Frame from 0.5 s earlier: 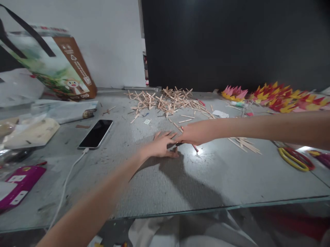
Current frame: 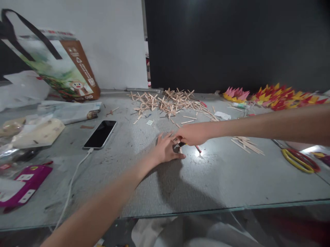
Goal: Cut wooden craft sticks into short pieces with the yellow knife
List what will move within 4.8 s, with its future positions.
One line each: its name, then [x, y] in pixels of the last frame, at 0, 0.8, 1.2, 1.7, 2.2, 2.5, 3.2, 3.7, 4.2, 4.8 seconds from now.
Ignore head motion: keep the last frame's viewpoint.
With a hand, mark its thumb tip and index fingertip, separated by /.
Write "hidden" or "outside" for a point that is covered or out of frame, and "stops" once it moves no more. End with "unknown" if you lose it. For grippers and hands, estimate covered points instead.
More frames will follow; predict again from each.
yellow and black utility knife: [182, 143] [185, 143] [184, 144] [197, 143] [199, 137] [197, 148] stops
wooden craft stick: [180, 150] [179, 148] [179, 146] [179, 146] [176, 138] [178, 134] [178, 134] [178, 136] stops
left hand: [186, 158]/[185, 142] [185, 159]/[184, 145] [186, 159]/[183, 146] [185, 158]/[182, 142] [180, 146]/[178, 131] [187, 142]/[176, 130] [184, 142]/[178, 131] [182, 144]/[182, 137] [183, 142]/[182, 139] [185, 144]/[183, 138]
right hand: [186, 141]/[187, 147] [187, 142]/[185, 146] [195, 143]/[186, 147] [189, 142]/[189, 143] [197, 141]/[191, 135] [197, 151]/[189, 139] [198, 152]/[190, 139] [196, 154]/[188, 140] [195, 153]/[187, 141] [197, 149]/[189, 141]

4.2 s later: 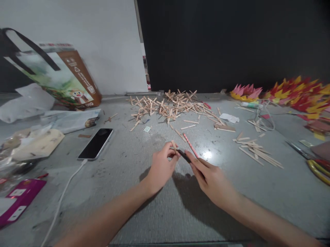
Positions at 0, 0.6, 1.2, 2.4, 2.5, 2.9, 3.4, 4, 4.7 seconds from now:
yellow and black utility knife: [193, 163] [194, 162] [195, 162] [199, 162] [200, 162] [202, 158] [201, 153] [194, 161] [192, 162]
wooden craft stick: [175, 148] [177, 147] [176, 146] [187, 159] [188, 160] [189, 157] [180, 151] [174, 146] [174, 146]
left hand: [180, 154]/[179, 151] [182, 157]/[180, 150] [182, 155]/[180, 147] [196, 172]/[192, 161] [196, 171]/[192, 162] [195, 169]/[190, 157] [188, 158]/[180, 141] [182, 153]/[174, 139] [179, 155]/[175, 140]
right hand: [193, 168]/[185, 153] [195, 165]/[186, 153] [196, 165]/[188, 152] [188, 162]/[191, 168] [189, 161]/[193, 169] [191, 157]/[196, 166] [195, 155]/[197, 145] [193, 165]/[185, 156] [191, 166]/[183, 158]

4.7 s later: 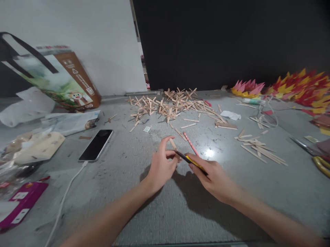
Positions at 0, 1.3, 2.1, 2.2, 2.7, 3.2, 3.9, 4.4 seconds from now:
yellow and black utility knife: [193, 162] [195, 160] [191, 162] [192, 162] [196, 161] [204, 154] [197, 159] [195, 159]
wooden craft stick: [174, 146] [174, 145] [175, 146] [175, 146] [176, 147] [192, 162] [174, 144] [175, 145]
left hand: [179, 155]/[174, 139] [182, 153]/[174, 138] [181, 155]/[176, 141] [180, 155]/[176, 141] [180, 156]/[176, 140] [196, 173]/[195, 161] [183, 151]/[172, 134] [184, 152]/[176, 135]
right hand: [191, 166]/[183, 157] [192, 164]/[184, 157] [191, 166]/[184, 155] [191, 166]/[184, 155] [192, 162]/[184, 158] [193, 157]/[195, 162] [194, 162]/[187, 155] [192, 162]/[185, 156]

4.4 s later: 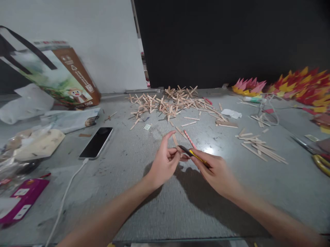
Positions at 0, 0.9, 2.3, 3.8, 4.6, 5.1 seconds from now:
left hand: [185, 150]/[176, 133] [181, 151]/[178, 134] [183, 151]/[177, 136] [180, 158]/[181, 142] stops
right hand: [193, 159]/[186, 154] [192, 160]/[186, 160] [192, 161]/[186, 159] [191, 162]/[186, 167] stops

